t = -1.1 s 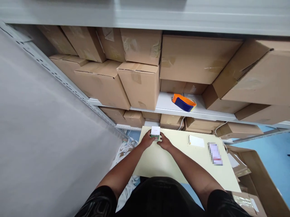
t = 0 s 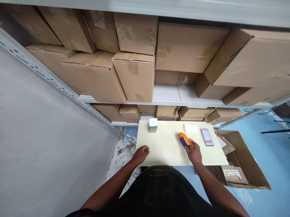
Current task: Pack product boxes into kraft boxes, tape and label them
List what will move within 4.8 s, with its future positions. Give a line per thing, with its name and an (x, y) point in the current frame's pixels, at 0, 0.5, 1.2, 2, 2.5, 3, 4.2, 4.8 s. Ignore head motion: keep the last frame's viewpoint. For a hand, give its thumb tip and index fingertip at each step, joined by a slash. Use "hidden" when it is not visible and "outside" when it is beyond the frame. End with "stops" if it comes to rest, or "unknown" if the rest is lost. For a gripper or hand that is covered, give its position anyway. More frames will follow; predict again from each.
left hand: (148, 151)/(149, 151) (162, 159)/(163, 158) outside outside unknown
right hand: (186, 147)/(187, 146) (192, 148)/(191, 145) (166, 175)/(163, 169) outside unknown

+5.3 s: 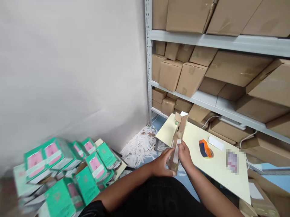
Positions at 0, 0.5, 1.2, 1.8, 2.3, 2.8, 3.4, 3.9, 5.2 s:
kraft shipping box: (178, 142) (174, 135) (184, 138) (182, 136) (182, 134) (189, 136) (181, 130) (183, 132) (184, 132)
right hand: (179, 144)/(175, 143) (173, 135)/(172, 135) (188, 137)/(184, 137) (200, 135)/(197, 136) (201, 131)/(199, 134) (202, 125)/(200, 126) (195, 142)/(198, 139) (192, 137)/(196, 136) (194, 139)/(197, 133)

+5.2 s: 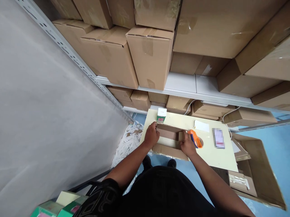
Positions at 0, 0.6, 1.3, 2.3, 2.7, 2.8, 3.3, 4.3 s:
orange and blue tape dispenser: (195, 139) (195, 139) (195, 139) (195, 139) (195, 139) (195, 139) (194, 138) (171, 138)
left hand: (156, 132)/(158, 124) (161, 139)/(160, 127) (158, 135)/(159, 136) (157, 155)/(158, 138) (158, 138)/(157, 130) (159, 137)/(160, 130) (166, 138)/(169, 137) (164, 131)/(166, 133)
right hand: (182, 141)/(184, 131) (183, 140)/(185, 130) (187, 143)/(186, 136) (187, 144)/(184, 138) (189, 142)/(185, 137) (186, 143)/(184, 137) (195, 144)/(195, 142) (174, 134)/(181, 142)

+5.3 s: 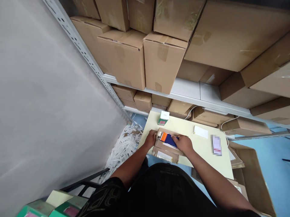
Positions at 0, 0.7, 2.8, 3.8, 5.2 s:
orange and blue tape dispenser: (169, 139) (177, 139) (201, 150) stops
kraft shipping box: (166, 148) (170, 147) (178, 156) (178, 150) (184, 151)
left hand: (156, 134)/(157, 132) (163, 140)/(166, 131) (162, 144)/(163, 147) (162, 149)/(159, 140) unknown
right hand: (172, 135)/(176, 143) (182, 135)/(186, 143) unknown

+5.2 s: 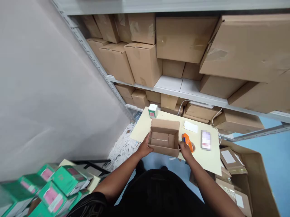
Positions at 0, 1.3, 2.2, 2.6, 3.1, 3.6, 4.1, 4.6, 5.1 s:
kraft shipping box: (164, 137) outside outside outside outside outside (99, 203) (156, 138) (157, 135)
clear plastic air cushion: hidden hidden outside outside hidden outside outside (152, 143) (149, 133)
right hand: (178, 142)/(177, 146) outside outside outside outside outside (117, 204)/(118, 211) (166, 148)/(167, 151) (166, 136)/(171, 137)

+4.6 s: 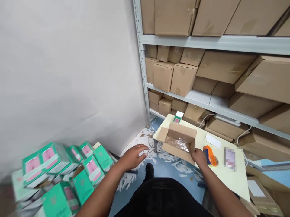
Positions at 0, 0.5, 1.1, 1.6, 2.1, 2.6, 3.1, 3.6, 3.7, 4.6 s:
green and pink product box: (178, 118) (178, 118) (177, 117) (183, 126) (180, 135) (180, 141) (182, 137) (155, 156) (145, 168) (88, 202)
kraft shipping box: (178, 142) (180, 139) (179, 139) (180, 141) (180, 141) (181, 139) (181, 137) (153, 153) (144, 164) (90, 194)
clear plastic air cushion: (178, 143) (178, 132) (182, 129) (182, 129) (182, 129) (182, 129) (180, 128) (147, 150) (135, 164) (57, 215)
left hand: (147, 154)/(150, 150) (168, 118)/(168, 118) (181, 112)/(177, 108) (174, 117)/(171, 116) (171, 131)/(172, 129) (170, 132)/(169, 129) (171, 136)/(168, 128) (138, 173)/(133, 161) (125, 192)/(120, 176) outside
right hand: (193, 149)/(193, 153) (193, 139)/(196, 142) (199, 138)/(197, 143) (196, 125)/(194, 127) (189, 136)/(191, 137) (193, 140)/(192, 144) (194, 134)/(194, 138) (165, 143)/(167, 146) (156, 153)/(158, 155) (95, 176)/(103, 176)

